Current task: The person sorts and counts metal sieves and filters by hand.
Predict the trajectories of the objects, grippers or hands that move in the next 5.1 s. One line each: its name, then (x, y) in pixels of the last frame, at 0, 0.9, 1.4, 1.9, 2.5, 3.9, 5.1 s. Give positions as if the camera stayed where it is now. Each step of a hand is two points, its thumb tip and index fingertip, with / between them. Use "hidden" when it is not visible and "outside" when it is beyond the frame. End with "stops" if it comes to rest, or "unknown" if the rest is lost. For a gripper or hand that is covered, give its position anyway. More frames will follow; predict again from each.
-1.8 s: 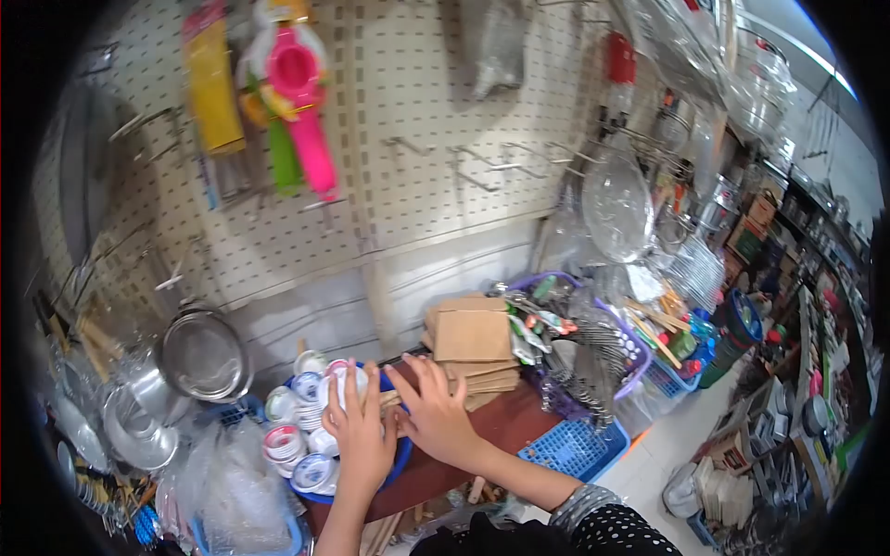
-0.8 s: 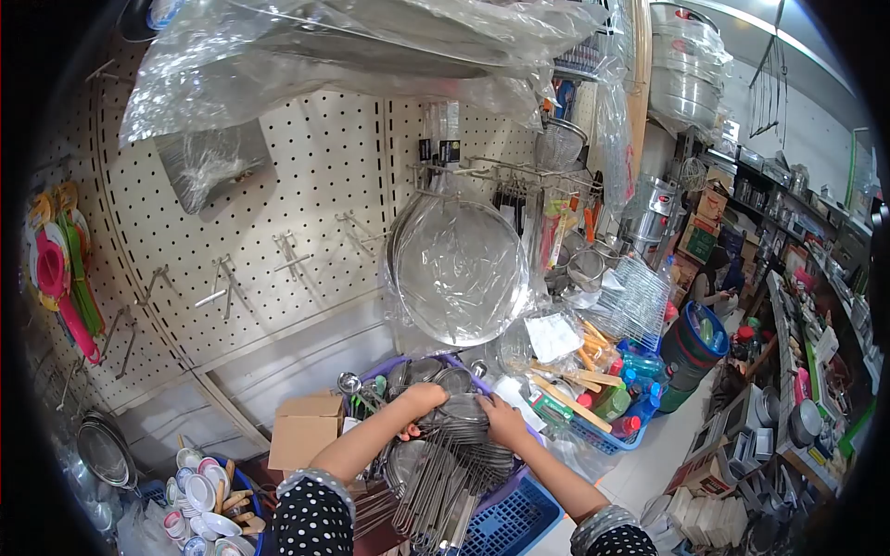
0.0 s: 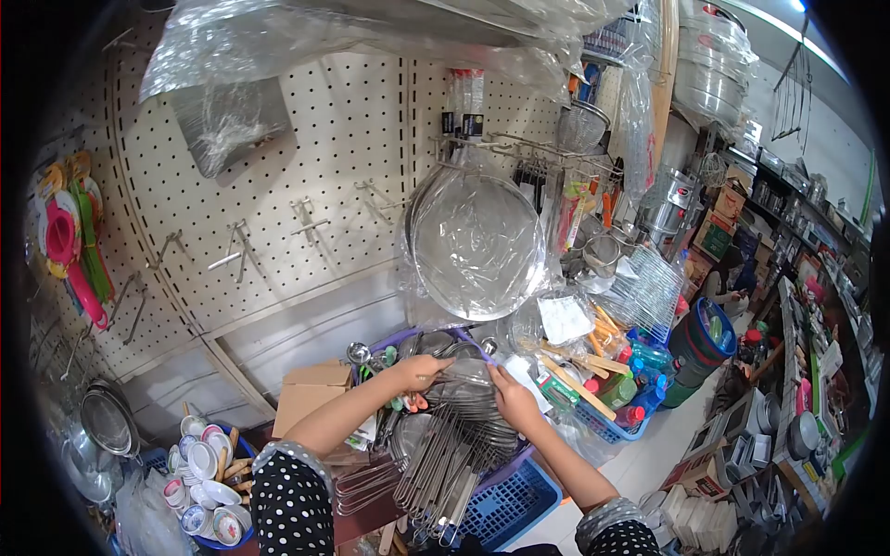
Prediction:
metal mesh sieve with wire handle: (463, 374) (222, 426) (110, 466) (96, 441) (106, 426) stops
left hand: (440, 381)/(453, 366) (196, 436)/(191, 417) (93, 467)/(96, 468) (78, 441)/(86, 450) (91, 428)/(87, 423) (256, 507)/(250, 476) (436, 366)/(438, 361)
right hand: (501, 392)/(491, 363) (247, 434)/(221, 410) (108, 456)/(98, 441) (92, 423)/(101, 426) (107, 410)/(99, 393) (266, 499)/(260, 471) (459, 356)/(458, 350)

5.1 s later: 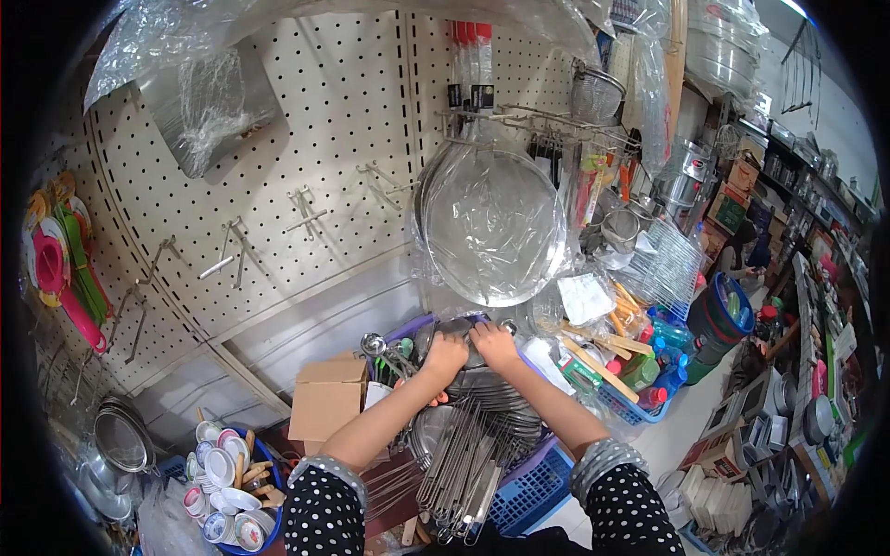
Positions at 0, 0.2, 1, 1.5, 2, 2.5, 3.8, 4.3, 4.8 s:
metal mesh sieve with wire handle: (467, 345) (467, 349) (464, 353) (314, 442) (177, 497) (106, 462) (116, 437) stops
left hand: (455, 355)/(456, 349) (456, 359)/(456, 351) (445, 367)/(437, 341) (285, 440)/(283, 427) (164, 497)/(162, 488) (94, 466)/(95, 463) (116, 445)/(94, 431) (149, 474)/(142, 464) (309, 447)/(304, 424)
right hand: (479, 343)/(477, 336) (480, 347)/(477, 340) (493, 348)/(495, 338) (322, 428)/(324, 414) (168, 488)/(168, 480) (100, 452)/(106, 444) (117, 430)/(120, 418) (158, 471)/(151, 451) (319, 445)/(315, 423)

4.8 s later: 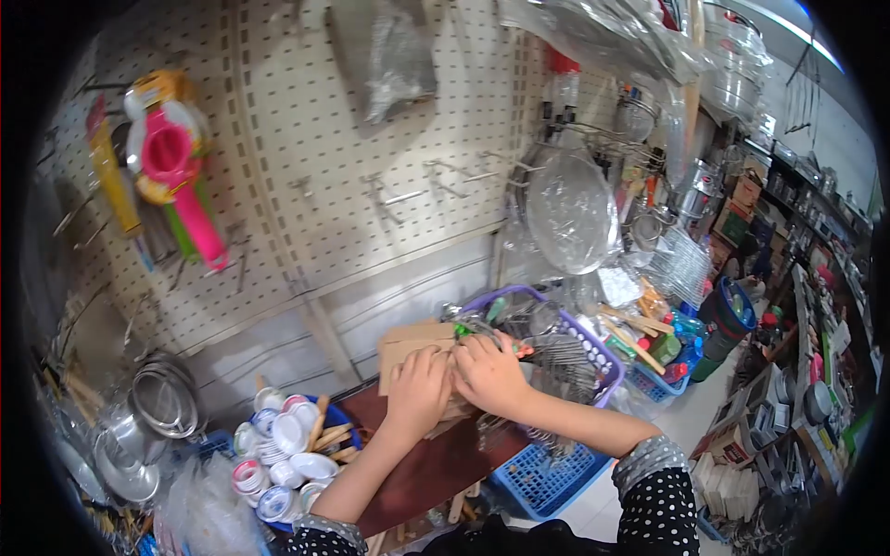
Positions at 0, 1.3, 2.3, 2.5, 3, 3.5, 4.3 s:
metal mesh sieve with wire handle: hidden (544, 319) (534, 349) (478, 369) (264, 447) (148, 429) (157, 402)
left hand: (447, 375)/(445, 353) (544, 328)/(543, 313) (514, 361)/(523, 329) (455, 388)/(456, 358) (241, 456)/(237, 444) (127, 426)/(133, 433) (141, 397)/(134, 395)
right hand: (457, 373)/(457, 351) (555, 319)/(551, 311) (562, 350)/(553, 329) (509, 367)/(497, 345) (270, 436)/(264, 424) (143, 410)/(149, 405) (160, 386)/(148, 371)

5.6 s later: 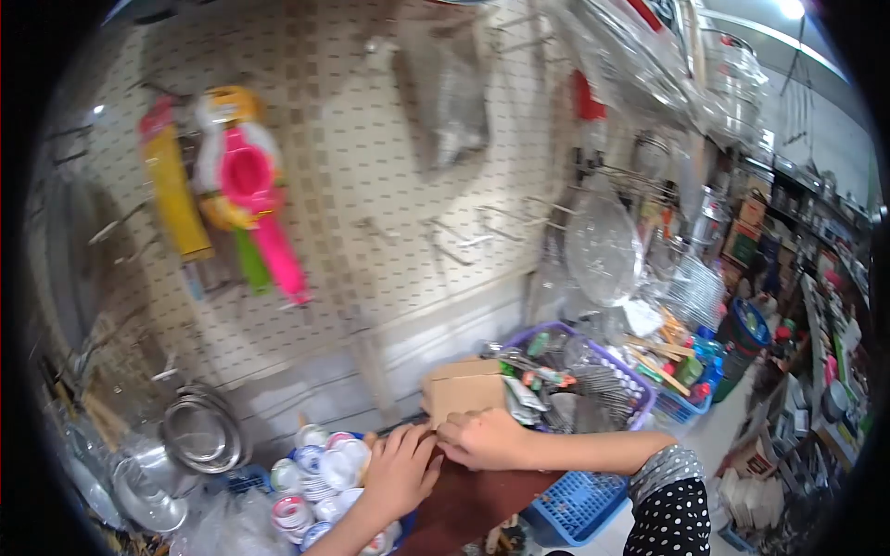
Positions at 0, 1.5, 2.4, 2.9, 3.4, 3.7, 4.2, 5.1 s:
metal mesh sieve with wire handle: hidden (593, 346) (369, 437) (201, 471) (192, 447) (196, 442) (194, 433) (198, 433)
left hand: (437, 463)/(434, 439) (590, 355)/(583, 343) (353, 459)/(342, 433) (177, 465)/(174, 466) (168, 439)/(161, 437) (174, 434)/(165, 429) (174, 427)/(160, 412) (457, 422)/(462, 402)
right hand: (446, 448)/(449, 433) (613, 342)/(610, 333) (400, 436)/(385, 418) (197, 457)/(206, 452) (194, 431)/(205, 432) (197, 426)/(195, 414) (206, 418)/(183, 396) (460, 426)/(467, 413)

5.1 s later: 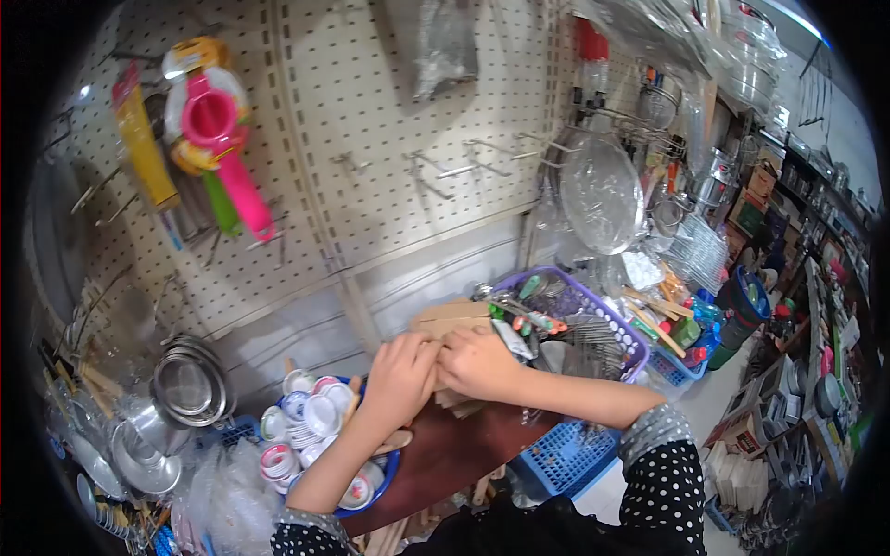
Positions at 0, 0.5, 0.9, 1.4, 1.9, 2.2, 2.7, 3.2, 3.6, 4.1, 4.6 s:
metal mesh sieve with wire handle: hidden hidden (559, 289) (553, 293) (565, 289) (572, 296) (594, 274) (543, 346) (456, 442) (232, 467) (176, 399)
left hand: (433, 366)/(438, 344) (565, 287)/(575, 279) (553, 289)/(554, 286) (542, 284)/(540, 281) (547, 293)/(550, 279) (554, 309)/(560, 292) (580, 277)/(587, 258) (523, 338)/(516, 333) (424, 435)/(414, 432) (204, 471)/(207, 468) (150, 403)/(161, 415)
right hand: (438, 370)/(446, 357) (597, 289)/(594, 285) (574, 290)/(567, 278) (568, 294)/(562, 279) (585, 296)/(581, 275) (598, 314)/(585, 286) (612, 290)/(612, 265) (570, 336)/(564, 320) (476, 431)/(477, 424) (229, 453)/(230, 447) (176, 383)/(180, 376)

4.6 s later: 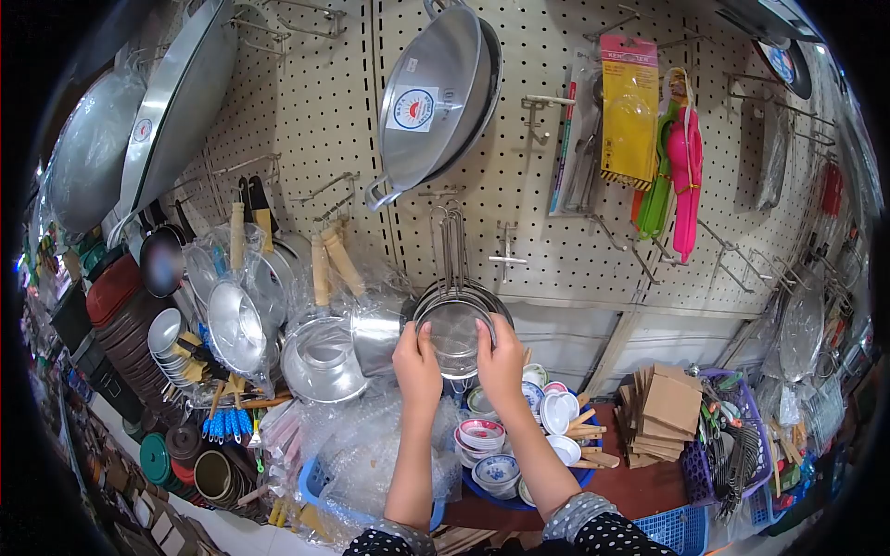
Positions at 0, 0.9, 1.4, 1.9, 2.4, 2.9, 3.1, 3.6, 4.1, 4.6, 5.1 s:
metal mesh sieve with wire handle: hidden hidden hidden hidden (797, 413) (755, 419) (752, 422) (770, 410) (790, 404) (757, 440) (611, 474)
left hand: (424, 324)/(423, 341) (431, 317)/(421, 316) (458, 360)/(429, 343) (700, 461)/(705, 455) (787, 438)/(790, 430) (742, 418)/(746, 412) (741, 423)/(745, 415) (744, 414)/(748, 400) (771, 409)/(788, 389) (726, 441)/(733, 424) (573, 481)/(581, 461)
right hand: (481, 324)/(483, 318) (477, 316)/(481, 298) (495, 359)/(526, 325) (713, 454)/(713, 445) (793, 443)/(793, 438) (755, 425)/(756, 417) (751, 425)/(750, 421) (778, 416)/(781, 406) (789, 419)/(794, 402) (762, 450)/(770, 424) (636, 478)/(635, 457)

